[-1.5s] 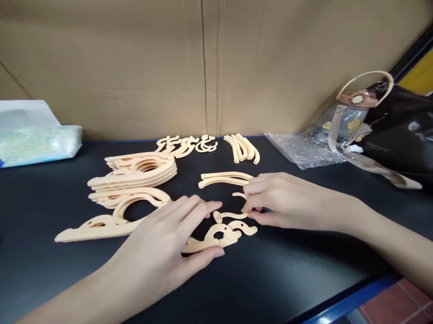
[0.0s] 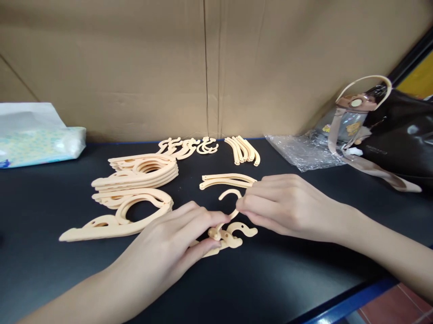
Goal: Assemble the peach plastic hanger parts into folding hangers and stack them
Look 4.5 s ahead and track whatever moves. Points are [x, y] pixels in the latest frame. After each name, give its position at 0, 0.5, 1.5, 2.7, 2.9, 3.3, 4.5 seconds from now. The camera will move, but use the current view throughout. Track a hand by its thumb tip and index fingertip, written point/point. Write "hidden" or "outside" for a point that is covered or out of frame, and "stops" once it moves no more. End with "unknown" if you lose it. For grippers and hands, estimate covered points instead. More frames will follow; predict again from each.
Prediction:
peach plastic hanger hook: [237, 202] [226, 198] [233, 189] [244, 166] [246, 165] [236, 164] [214, 177]
peach curved hanger arm: [225, 183] [225, 183] [225, 183] [228, 183] [230, 190] [230, 222] [202, 236]
left hand: [215, 235]/[226, 227] [212, 231]/[220, 232] [215, 229]/[228, 231] [197, 186]/[199, 189] [201, 187]/[201, 191] [205, 178]/[207, 183] [228, 222]/[233, 215]
right hand: [247, 203]/[245, 213] [246, 212]/[255, 229] [221, 242]/[210, 220] [252, 178]/[248, 182] [251, 178]/[247, 182] [246, 180]/[241, 181] [235, 194]/[223, 192]

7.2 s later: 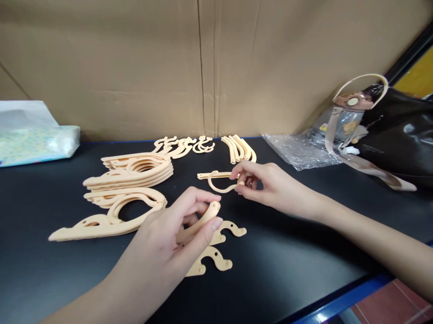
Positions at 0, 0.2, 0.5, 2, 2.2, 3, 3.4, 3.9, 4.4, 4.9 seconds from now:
peach plastic hanger hook: [220, 190] [222, 186] [225, 199] [227, 185] [228, 186] [227, 176] [227, 171] [226, 183] [234, 170] [230, 176]
left hand: [217, 216]/[216, 208] [221, 214]/[218, 210] [222, 218]/[223, 214] [228, 220]/[223, 224] [228, 221]/[221, 226] [226, 220]/[221, 216] [224, 216]/[220, 209] [223, 215]/[216, 218] [223, 214]/[215, 211] [226, 222]/[222, 221]
right hand: [238, 190]/[233, 185] [233, 191]/[235, 189] [224, 212]/[222, 206] [224, 213]/[222, 209] [224, 215]/[222, 211] [224, 216]/[223, 207] [224, 211]/[221, 198] [221, 219]/[222, 214] [227, 207]/[219, 194] [225, 211]/[222, 204]

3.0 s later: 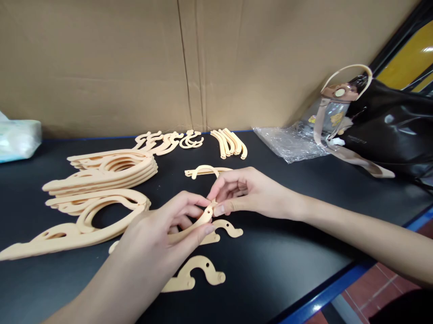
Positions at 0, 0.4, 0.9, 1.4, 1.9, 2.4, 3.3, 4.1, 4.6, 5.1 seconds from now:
peach plastic hanger hook: [215, 173] [215, 167] [214, 180] [222, 166] [219, 172] [219, 175] [217, 180] [184, 165] [192, 170] [194, 170]
peach curved hanger arm: [173, 238] [172, 233] [174, 236] [173, 232] [178, 235] [183, 233] [179, 234] [151, 252] [158, 259] [158, 261]
peach curved hanger arm: [211, 171] [211, 171] [211, 171] [211, 171] [211, 171] [211, 171] [211, 171] [227, 191] [229, 191] [239, 197]
left hand: [215, 220]/[210, 216] [213, 216]/[209, 208] [211, 215]/[204, 218] [211, 213]/[204, 211] [216, 222]/[212, 220] [215, 220]/[212, 222] [208, 203]/[210, 203] [189, 189]/[192, 190] [203, 195]/[201, 192] [201, 200]/[205, 190]
right hand: [212, 216]/[212, 206] [213, 210]/[209, 197] [209, 220]/[210, 213] [216, 206]/[208, 192] [213, 210]/[211, 203] [215, 211]/[206, 207] [226, 169]/[220, 165] [236, 172]/[226, 182] [234, 182]/[240, 195] [232, 204]/[234, 201]

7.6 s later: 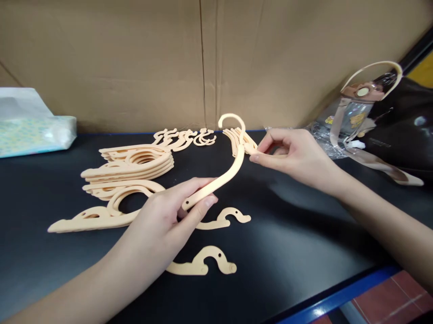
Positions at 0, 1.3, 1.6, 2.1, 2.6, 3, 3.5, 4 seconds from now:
peach plastic hanger hook: [240, 121] [229, 153] [230, 152] [230, 152] [230, 152] [230, 152] [229, 156] [232, 150]
peach curved hanger arm: [219, 182] [224, 188] [226, 188] [226, 188] [226, 188] [226, 188] [222, 201] [224, 201]
peach curved hanger arm: [256, 151] [246, 167] [250, 167] [259, 166] [259, 166] [259, 166] [262, 166] [264, 166]
peach notched hanger end piece: [221, 221] [221, 221] [223, 222] [211, 210] [210, 224] [202, 230] [193, 216] [195, 221]
left hand: [219, 198]/[220, 189] [218, 218]/[216, 209] [224, 218]/[217, 222] [208, 200]/[205, 208] [207, 209]/[205, 228] [220, 217]/[200, 230] [207, 217]/[186, 230] [208, 216]/[188, 236]
right hand: [248, 159]/[261, 162] [238, 165]/[246, 169] [243, 172]/[251, 185] [227, 206]/[227, 204] [222, 204]/[225, 210] [236, 184]/[240, 200] [224, 200]/[221, 203] [227, 202]/[227, 205]

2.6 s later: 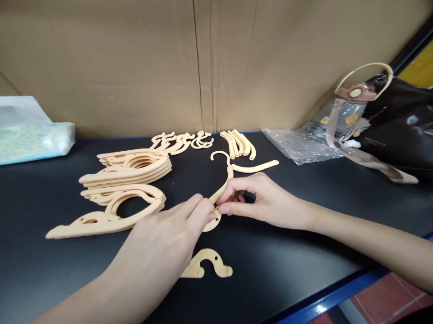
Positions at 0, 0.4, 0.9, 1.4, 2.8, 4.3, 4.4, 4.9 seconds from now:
peach plastic hanger hook: [226, 155] [226, 155] [225, 159] [227, 153] [231, 165] [227, 163] [226, 168] [234, 183]
peach curved hanger arm: [219, 193] [219, 193] [218, 203] [220, 204] [220, 208] [223, 212] stops
peach curved hanger arm: [255, 168] [255, 168] [257, 168] [259, 168] [261, 172] [251, 180] [247, 186] [259, 202]
peach notched hanger end piece: [206, 227] [199, 233] [190, 219] [192, 224] hidden [217, 190] [215, 192] [204, 201]
peach notched hanger end piece: [194, 268] [194, 268] [194, 268] [194, 268] [194, 268] [194, 268] [194, 268] [202, 248]
left hand: [204, 212]/[202, 231] [216, 219]/[197, 233] [204, 220]/[183, 233] [206, 219]/[185, 239] [204, 221]/[185, 241] [211, 226]/[230, 207] [201, 226]/[233, 209] [201, 214]/[206, 215]
right hand: [218, 206]/[222, 212] [232, 187]/[236, 202] [221, 202]/[219, 206] [224, 204]/[224, 207] [224, 211]/[220, 210] [237, 195]/[234, 186] [235, 194]/[233, 185] [251, 213]/[247, 200]

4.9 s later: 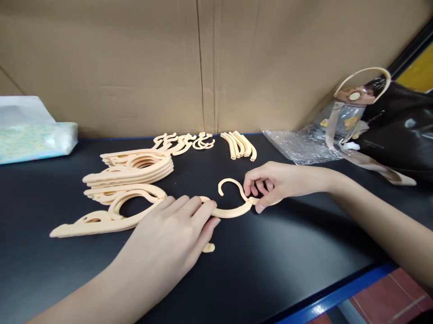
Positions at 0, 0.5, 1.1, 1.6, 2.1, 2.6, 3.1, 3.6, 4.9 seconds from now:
peach plastic hanger hook: [236, 183] [238, 186] [209, 189] [217, 188] [222, 187] [222, 187] [225, 183] [219, 177] [225, 181]
peach curved hanger arm: [225, 213] [220, 176] [213, 172] [213, 171] [212, 170] [212, 170] [214, 170] [208, 172] [212, 165]
peach curved hanger arm: [260, 202] [247, 214] [224, 207] [228, 205] [226, 205] [226, 205] [241, 197] [222, 200] [221, 203]
peach notched hanger end piece: [206, 201] [225, 175] [223, 173] [223, 172] [222, 171] [222, 171] [224, 171] [220, 173] [223, 164]
peach notched hanger end piece: [205, 247] [206, 251] [197, 250] [212, 249] [209, 244] [221, 244] [280, 224] [276, 189] [269, 212]
left hand: [203, 213]/[208, 214] [219, 221]/[218, 199] [212, 249]/[237, 223] [203, 251]/[231, 234] [219, 235]/[238, 230] [208, 211]/[227, 213] [238, 216]/[257, 197] [240, 202]/[249, 205] [247, 204]/[259, 205]
right hand: [252, 213]/[248, 201] [256, 230]/[229, 207] [223, 211]/[205, 199] [228, 197]/[220, 196] [248, 234]/[247, 239] [246, 276]/[248, 278] [279, 220]/[281, 226] [265, 189]/[267, 195] [269, 218]/[275, 220]

